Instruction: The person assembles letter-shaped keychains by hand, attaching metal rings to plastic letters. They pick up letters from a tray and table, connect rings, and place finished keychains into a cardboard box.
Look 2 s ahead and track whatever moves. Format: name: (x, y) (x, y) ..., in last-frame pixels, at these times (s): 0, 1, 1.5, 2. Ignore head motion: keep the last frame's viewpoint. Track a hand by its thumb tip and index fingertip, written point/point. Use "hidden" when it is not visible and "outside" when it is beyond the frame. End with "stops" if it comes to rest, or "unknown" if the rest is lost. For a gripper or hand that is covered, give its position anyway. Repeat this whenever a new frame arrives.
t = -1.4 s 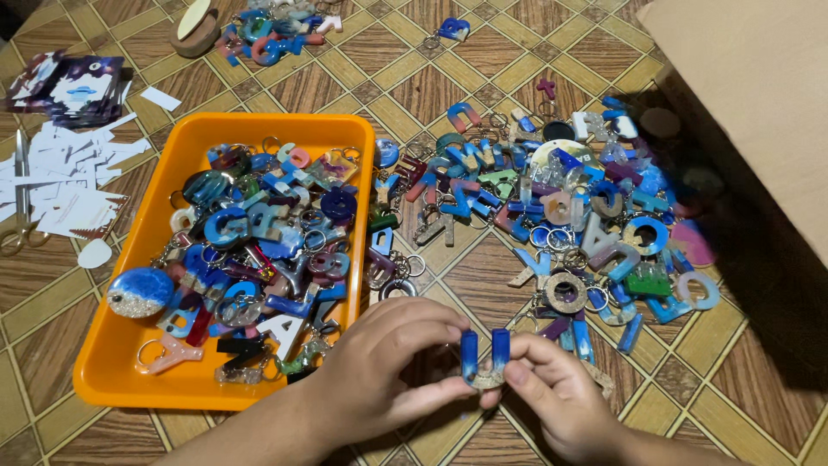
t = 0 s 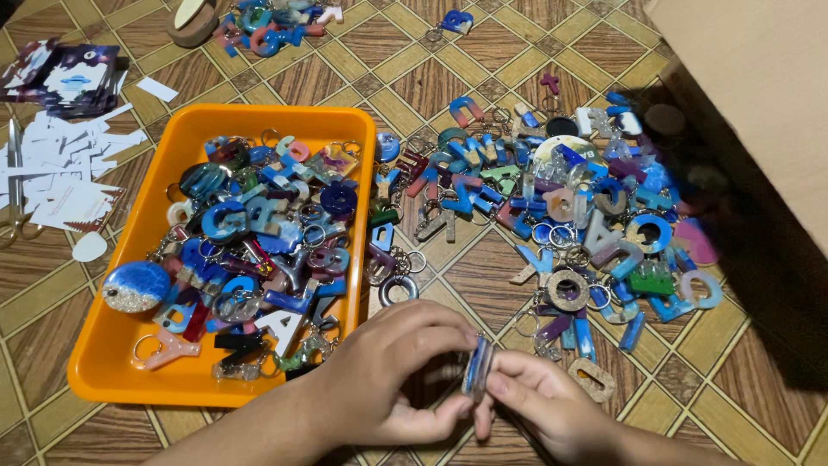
left hand: (463, 395)/(472, 344) (472, 407)/(470, 333) (460, 372)/(458, 325) (275, 207)/(230, 172)
right hand: (487, 383)/(465, 399) (492, 382)/(473, 394) (514, 371)/(496, 359) (498, 331)/(492, 302)

